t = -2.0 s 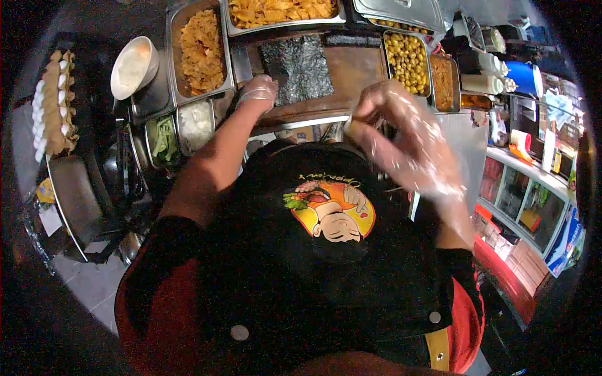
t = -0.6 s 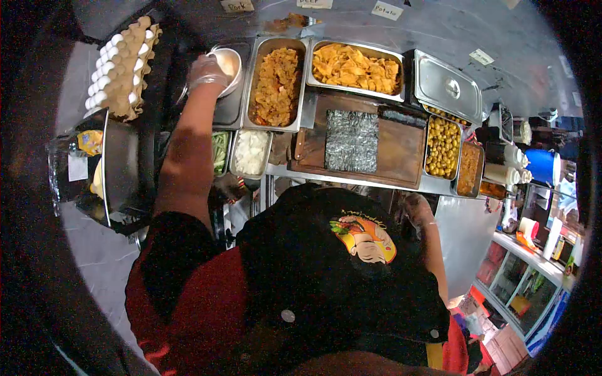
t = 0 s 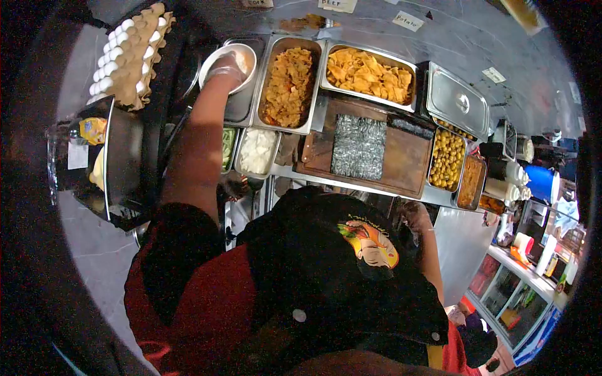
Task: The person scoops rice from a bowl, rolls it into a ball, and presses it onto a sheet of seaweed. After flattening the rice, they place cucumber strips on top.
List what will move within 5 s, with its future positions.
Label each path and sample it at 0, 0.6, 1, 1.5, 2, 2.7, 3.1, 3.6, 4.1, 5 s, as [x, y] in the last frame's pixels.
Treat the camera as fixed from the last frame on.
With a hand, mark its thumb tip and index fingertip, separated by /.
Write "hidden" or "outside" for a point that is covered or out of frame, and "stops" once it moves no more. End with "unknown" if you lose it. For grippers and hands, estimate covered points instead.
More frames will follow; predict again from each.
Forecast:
left hand: [240, 67]/[232, 51] [240, 71]/[237, 55] [228, 75]/[225, 58] [231, 75]/[228, 68] [229, 72]/[229, 69] [217, 52]/[212, 39] [241, 53]/[238, 50] [234, 49]/[230, 47] [222, 53]/[219, 53] [307, 86]/[301, 79]
right hand: [400, 207]/[401, 207] [403, 196]/[404, 194] [283, 90]/[284, 75] [235, 87]/[238, 74] [232, 90]/[231, 81] [220, 47]/[215, 56] [230, 37]/[215, 52] [232, 49]/[232, 49] [237, 40]/[238, 45] [293, 61]/[271, 70]

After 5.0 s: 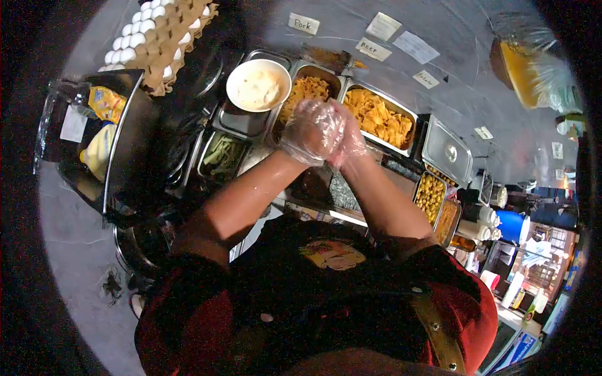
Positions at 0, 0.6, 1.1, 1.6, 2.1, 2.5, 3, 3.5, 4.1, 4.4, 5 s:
portion of white rice: hidden [380, 198] [390, 244] [394, 249] [418, 254] [418, 251] [421, 247] [403, 229] [395, 232] [399, 235] [401, 226]
flat seaweed sheet: [344, 188] [344, 188] [358, 184] [369, 187] [369, 187] [369, 187] [369, 187] [363, 183] [357, 184] [358, 187] [361, 186]
dark seaweed-wrapped roll: [403, 169] [403, 169] [403, 169] [406, 172] [402, 174] [404, 190] stops
left hand: [341, 121]/[337, 114] [336, 168]/[336, 167] [349, 169]/[353, 144] [396, 174]/[401, 160] [404, 184]/[399, 169] [413, 196]/[399, 184] [353, 191]/[346, 171] [349, 199]/[353, 175] [359, 170]/[361, 157] [365, 171]/[366, 164] [353, 165]/[357, 148]
right hand: [329, 94]/[308, 97] [392, 182]/[377, 181] [400, 236]/[394, 228] [401, 239]/[395, 235] [422, 248]/[417, 243] [422, 244]/[417, 240] [431, 236]/[420, 234] [413, 218]/[403, 213] [404, 221]/[394, 216] [409, 226]/[399, 220] [402, 232]/[398, 215]

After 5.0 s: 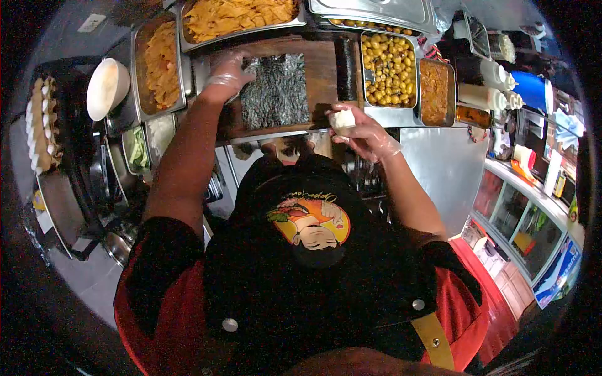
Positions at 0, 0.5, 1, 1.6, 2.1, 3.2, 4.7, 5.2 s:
portion of white rice: [342, 120] [334, 127] [333, 116] [279, 86] hidden [281, 78] [278, 82] [268, 86]
left hand: [252, 73]/[248, 52] [256, 70]/[251, 62] [248, 61]/[234, 50] [254, 63]/[252, 52] [254, 96]/[251, 76] [275, 109]/[264, 78] unknown
right hand: [346, 129]/[334, 106] [336, 134]/[325, 110] [333, 130]/[321, 104] [272, 95]/[277, 76] [270, 89]/[264, 71] [222, 89]/[219, 60] [232, 117]/[222, 89] [261, 71]/[263, 52]

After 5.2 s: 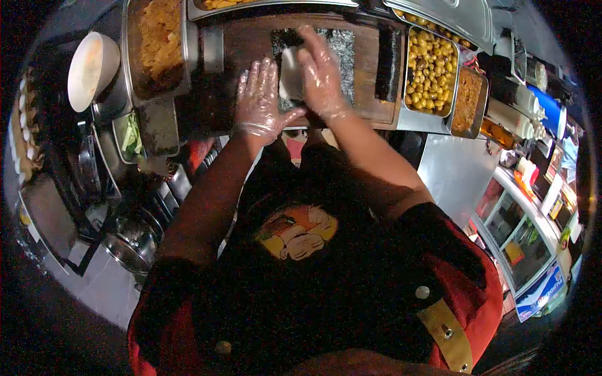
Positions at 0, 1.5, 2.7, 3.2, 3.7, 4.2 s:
left hand: [303, 108]/[272, 61] [281, 104]/[273, 68] [282, 113]/[273, 69] [283, 102]/[274, 55] [285, 109]/[274, 58] [293, 92]/[270, 43]
right hand: [296, 54]/[298, 29] [273, 104]/[279, 68] [282, 115]/[278, 74] [283, 91]/[277, 57] [288, 101]/[283, 65] [285, 67]/[285, 46]

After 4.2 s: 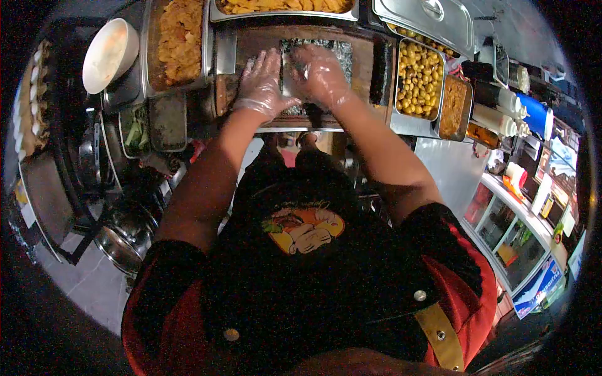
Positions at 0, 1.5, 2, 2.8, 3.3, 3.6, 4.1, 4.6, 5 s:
portion of white rice: hidden [310, 75] [319, 84] [317, 83] [321, 70] [323, 67] [319, 78] stops
left hand: [296, 96]/[278, 50] [284, 116]/[279, 74] [333, 74]/[333, 39] [354, 82]/[364, 45] [364, 89]/[377, 55] [367, 90]/[379, 56] [376, 78]/[384, 47] [272, 76]/[269, 54] [271, 84]/[272, 67]
right hand: [291, 71]/[293, 53] [295, 115]/[289, 87] [360, 109]/[363, 91] [379, 99]/[379, 84] [382, 100]/[382, 86] [388, 103]/[386, 90] [395, 141]/[392, 122] [407, 315]/[418, 306] [395, 328]/[408, 323]

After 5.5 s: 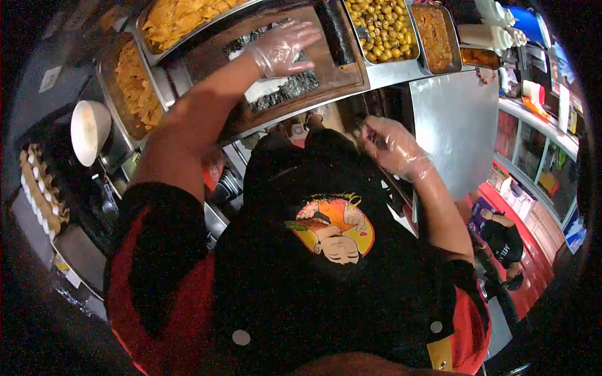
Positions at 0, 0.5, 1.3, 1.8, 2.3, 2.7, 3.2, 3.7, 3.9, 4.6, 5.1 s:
portion of white rice: [263, 75] [263, 70] [262, 62] [268, 63] [264, 64] [259, 65] [265, 66] stops
right hand: [365, 137]/[368, 133] [384, 126]/[386, 123] [371, 111]/[371, 107] [370, 107]/[366, 102] [358, 100]/[355, 94] [361, 97]/[358, 91] [357, 103]/[356, 99] [291, 99]/[279, 69] [296, 97]/[280, 65] [300, 97]/[278, 78] [297, 88]/[289, 65]

